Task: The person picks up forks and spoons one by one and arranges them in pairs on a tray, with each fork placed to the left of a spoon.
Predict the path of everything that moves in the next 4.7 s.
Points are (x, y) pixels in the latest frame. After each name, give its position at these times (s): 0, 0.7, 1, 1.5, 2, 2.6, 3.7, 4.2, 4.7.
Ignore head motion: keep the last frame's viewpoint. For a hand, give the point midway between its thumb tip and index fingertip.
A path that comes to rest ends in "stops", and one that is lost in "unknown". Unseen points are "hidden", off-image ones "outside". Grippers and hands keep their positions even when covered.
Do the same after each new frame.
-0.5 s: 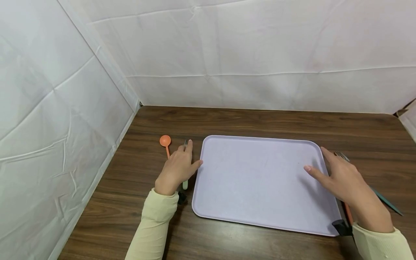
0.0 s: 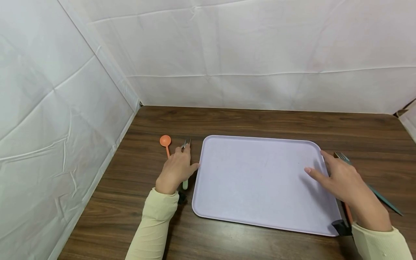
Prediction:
fork with light green handle: (187, 165) (187, 165) (186, 164) (186, 164) (187, 163) (190, 162) (204, 167) (206, 169) hidden
left hand: (196, 154) (193, 163) (191, 164) (187, 167) (188, 167) (193, 164) (206, 164) (209, 167) unknown
right hand: (312, 159) (314, 163) (313, 167) (315, 177) (322, 176) stops

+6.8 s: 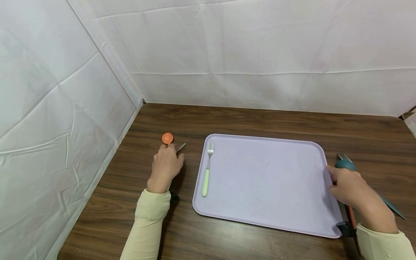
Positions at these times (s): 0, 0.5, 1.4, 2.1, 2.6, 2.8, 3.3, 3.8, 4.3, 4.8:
small orange plastic spoon: (172, 157) (172, 157) (176, 153) (184, 152) (192, 153) (194, 153) (200, 155) (205, 157) (211, 160) (216, 165)
left hand: (182, 150) (177, 159) (180, 156) (188, 153) (195, 154) (197, 154) (203, 156) (207, 158) (211, 165) (215, 170)

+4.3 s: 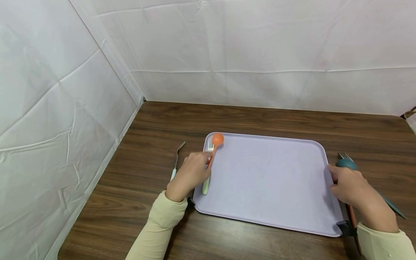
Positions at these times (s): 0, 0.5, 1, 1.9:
small orange plastic spoon: (212, 159) (216, 164) (219, 166) (219, 165)
left hand: (212, 163) (215, 169) (222, 170) (212, 162)

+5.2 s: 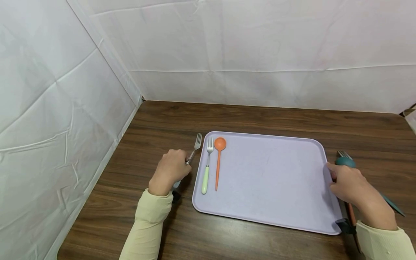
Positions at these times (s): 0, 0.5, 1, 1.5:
fork with light blue handle: (188, 162) (194, 162) (200, 164) (205, 166)
left hand: (186, 165) (192, 165) (200, 166) (205, 168)

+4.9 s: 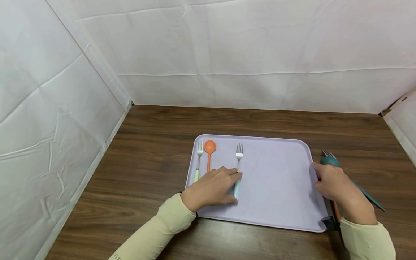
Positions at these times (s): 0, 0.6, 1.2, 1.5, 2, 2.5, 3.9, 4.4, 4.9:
large red-orange plastic spoon: (336, 209) (336, 209) (336, 209) (336, 209) (336, 209) (336, 209) (336, 208) (335, 207) (331, 200)
left hand: (239, 185) (230, 168) (214, 158) (210, 157) (203, 155) (200, 154) (194, 166) stops
right hand: (313, 172) (313, 171) (311, 174) (310, 174) (313, 174) (320, 174) (328, 195) (328, 192) (323, 186)

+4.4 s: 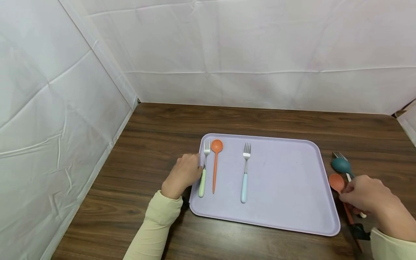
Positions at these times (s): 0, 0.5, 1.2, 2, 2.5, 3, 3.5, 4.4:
large red-orange plastic spoon: (346, 210) (342, 204) (335, 198) (318, 196) (309, 197) (304, 196) (291, 189) (270, 179)
right hand: (339, 195) (334, 188) (326, 183) (309, 180) (302, 182) (303, 193) (288, 186) (268, 179)

